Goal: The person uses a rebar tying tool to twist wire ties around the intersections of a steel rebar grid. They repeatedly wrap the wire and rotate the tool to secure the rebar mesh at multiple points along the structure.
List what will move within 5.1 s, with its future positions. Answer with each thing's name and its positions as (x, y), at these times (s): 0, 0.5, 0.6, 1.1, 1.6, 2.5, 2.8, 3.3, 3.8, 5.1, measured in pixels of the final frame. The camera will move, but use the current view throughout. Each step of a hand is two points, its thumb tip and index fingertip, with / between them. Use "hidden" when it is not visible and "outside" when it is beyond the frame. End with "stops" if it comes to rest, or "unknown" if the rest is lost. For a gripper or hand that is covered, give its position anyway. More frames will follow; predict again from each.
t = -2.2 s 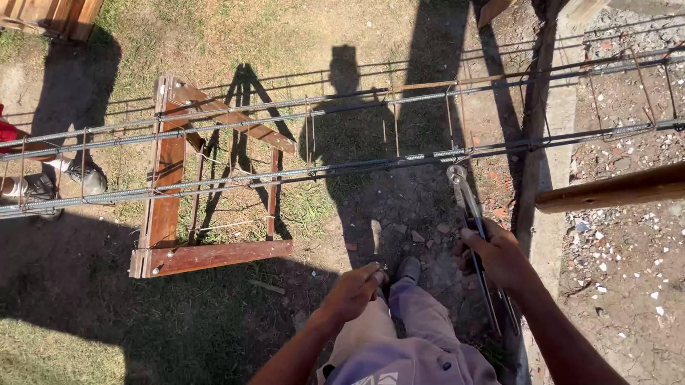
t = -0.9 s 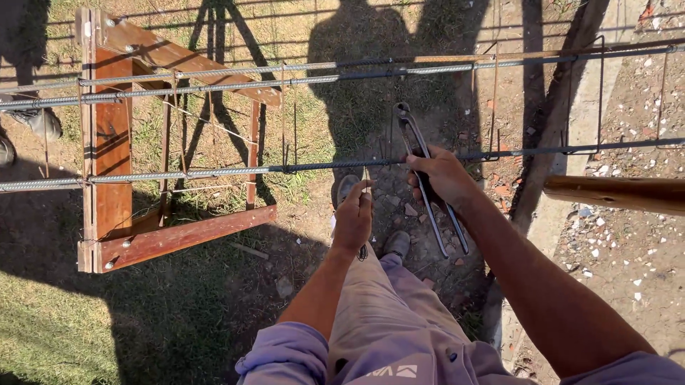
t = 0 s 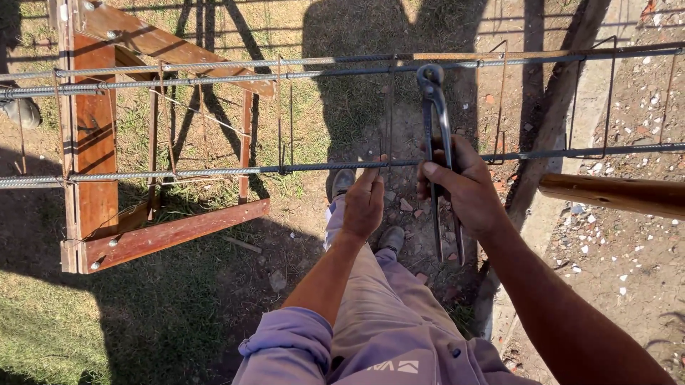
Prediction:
long steel tying pincers: (439, 155) (440, 152) (430, 150) (420, 147) (416, 185) (417, 183) (426, 172) (416, 169) (414, 168) (415, 180)
left hand: (375, 175)/(383, 153) (391, 174)/(388, 160) (391, 174)/(388, 161) (389, 171)/(385, 162) (391, 174)/(386, 163) (392, 163)/(383, 164) (391, 167)/(383, 167) (388, 167)/(382, 166) (389, 175)/(385, 165) (387, 178)/(386, 172)
right hand: (425, 163)/(422, 147) (418, 138)/(413, 141) (409, 134)/(400, 136) (399, 135)/(393, 142) (401, 182)/(402, 185) (407, 184)/(416, 176) (407, 176)/(415, 167) (398, 168)/(398, 162) (400, 149)/(403, 153) (387, 171)/(390, 169)

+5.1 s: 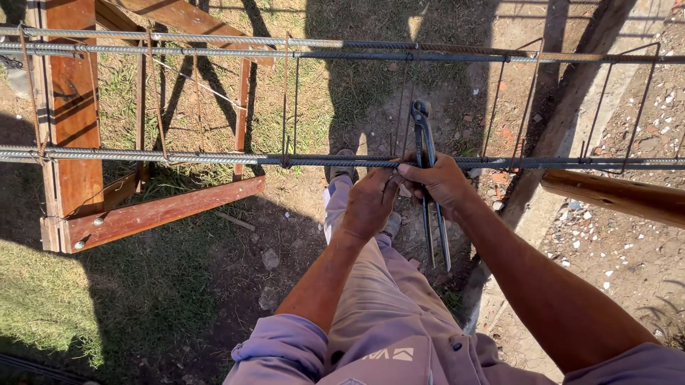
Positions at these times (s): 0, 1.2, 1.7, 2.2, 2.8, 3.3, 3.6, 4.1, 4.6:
long steel tying pincers: (428, 180) (409, 170) (421, 176) (467, 199) (452, 278) (434, 259) (428, 255) (414, 248) (412, 234)
bundle of dark tie wire: hidden (360, 209) (395, 245) (383, 239) (382, 237) (381, 236) (381, 237) (373, 238) (382, 252)
left hand: (399, 177)/(398, 169) (409, 173)/(395, 180) (396, 190)/(385, 197) (396, 190)/(397, 177) (397, 190)/(403, 182) (398, 190)/(402, 183) (397, 190)/(399, 181) (394, 188)/(396, 182) (430, 210)/(403, 209)
right hand: (399, 168)/(402, 166) (390, 161)/(397, 147) (396, 158)/(399, 160) (448, 191)/(444, 184) (448, 288)/(434, 261) (429, 267)/(422, 244) (424, 262)/(417, 239) (394, 263)/(400, 275) (401, 260)/(416, 245)

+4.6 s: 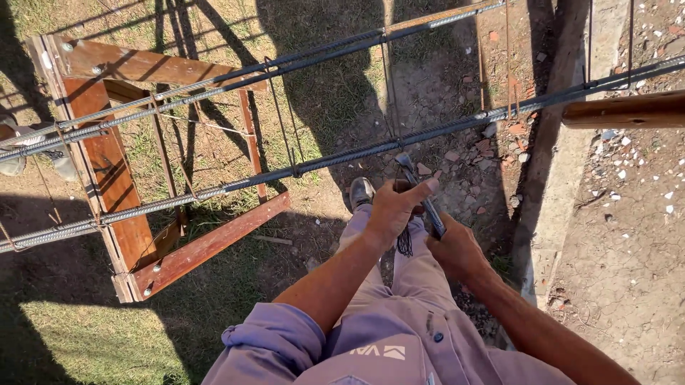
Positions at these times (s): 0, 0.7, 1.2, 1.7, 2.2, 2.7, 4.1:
long steel tying pincers: (430, 210) (426, 223) (418, 237) (404, 221) (386, 230) (393, 228) (371, 237)
bundle of dark tie wire: (404, 233) (422, 225) (412, 228) (396, 234) (381, 240) (389, 240) (362, 250)
left hand: (436, 182)/(414, 188) (432, 172)/(427, 186) (417, 177)/(423, 190) (438, 209)/(422, 208) (412, 215)/(401, 213) (419, 215)/(407, 215) (405, 223)/(395, 222)
right hand: (425, 236)/(438, 218) (438, 273)/(448, 251) (403, 286)/(415, 288) (390, 276)/(395, 277) (360, 276)/(365, 284) (369, 273)/(378, 281) (335, 279)/(346, 279)

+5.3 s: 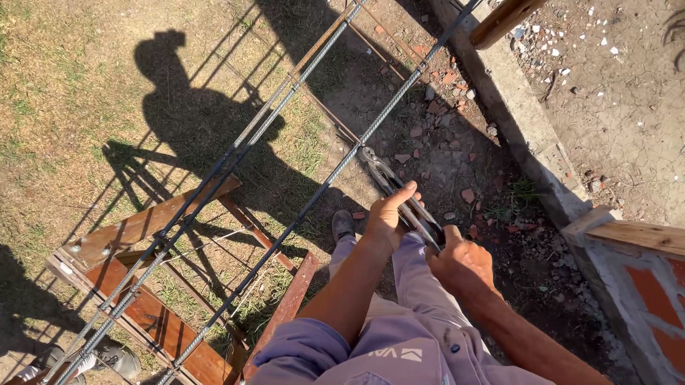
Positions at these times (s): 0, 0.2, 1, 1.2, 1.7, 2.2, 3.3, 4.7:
long steel tying pincers: (414, 214) (408, 217) (396, 210) (405, 223) (430, 210) (405, 218) (507, 202) outside
bundle of dark tie wire: (412, 219) (404, 215) (393, 210) (381, 212) (318, 221) (306, 233) (394, 239) (536, 121)
left hand: (415, 185)/(412, 192) (396, 173)/(400, 188) (399, 174)/(401, 182) (399, 195)/(400, 199) (334, 215)/(334, 214) (297, 197)/(307, 190) (422, 201)/(421, 208) (572, 52)/(546, 91)
right hand: (429, 250)/(445, 242) (414, 262)/(416, 253) (401, 243)/(403, 248) (410, 252)/(405, 249) (431, 243)/(424, 243) (407, 246)/(401, 246) (478, 204)/(478, 217) outside

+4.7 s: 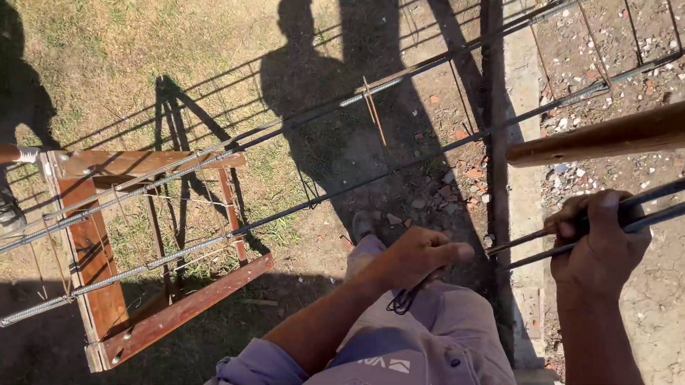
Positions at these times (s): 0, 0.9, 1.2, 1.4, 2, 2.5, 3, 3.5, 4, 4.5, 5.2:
long steel tying pincers: (605, 219) (450, 206) (442, 208) (443, 207) (439, 207) (423, 166) (417, 176) (414, 174) (423, 177) (423, 177) (454, 173)
bundle of dark tie wire: (411, 291) (392, 303) (382, 233) hidden hidden hidden hidden hidden hidden hidden hidden
left hand: (470, 252)/(437, 270) (373, 260)/(371, 247) (380, 209)/(375, 194) (387, 181)/(400, 178) (391, 174)/(405, 188) (389, 173)/(398, 185) (397, 179)/(395, 174) (398, 179)/(395, 174) (396, 177)/(390, 170) (397, 176)/(389, 169) (401, 174)/(390, 171)
right hand: (606, 190)/(590, 213) (429, 190)/(430, 196) (416, 193)/(419, 197) (419, 194)/(422, 198) (417, 195)/(418, 201) (402, 162)/(403, 162) (398, 183)/(398, 179) (393, 174)/(397, 178) (409, 184)/(413, 186) (410, 180)/(417, 175) (433, 178)/(442, 166)

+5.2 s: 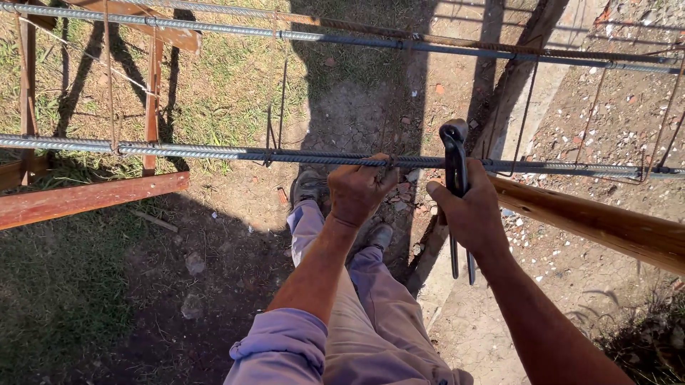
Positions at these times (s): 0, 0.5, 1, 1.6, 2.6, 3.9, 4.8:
long steel tying pincers: (459, 192) (426, 175) (423, 176) (425, 177) (424, 178) (572, 259) (544, 161)
bundle of dark tie wire: hidden hidden hidden (357, 272) (422, 92) (480, 200) (480, 209)
left hand: (400, 164)/(387, 154) (397, 157)/(387, 150) (390, 159)/(385, 140) (382, 193)/(390, 177) (424, 125)/(418, 139) (451, 182)/(456, 180) (465, 208)/(467, 187)
right hand: (433, 186)/(448, 177) (402, 164)/(398, 159) (406, 152)/(401, 151) (405, 159)/(403, 153) (401, 153)/(405, 154) (556, 280)/(530, 270) (531, 175)/(489, 141)

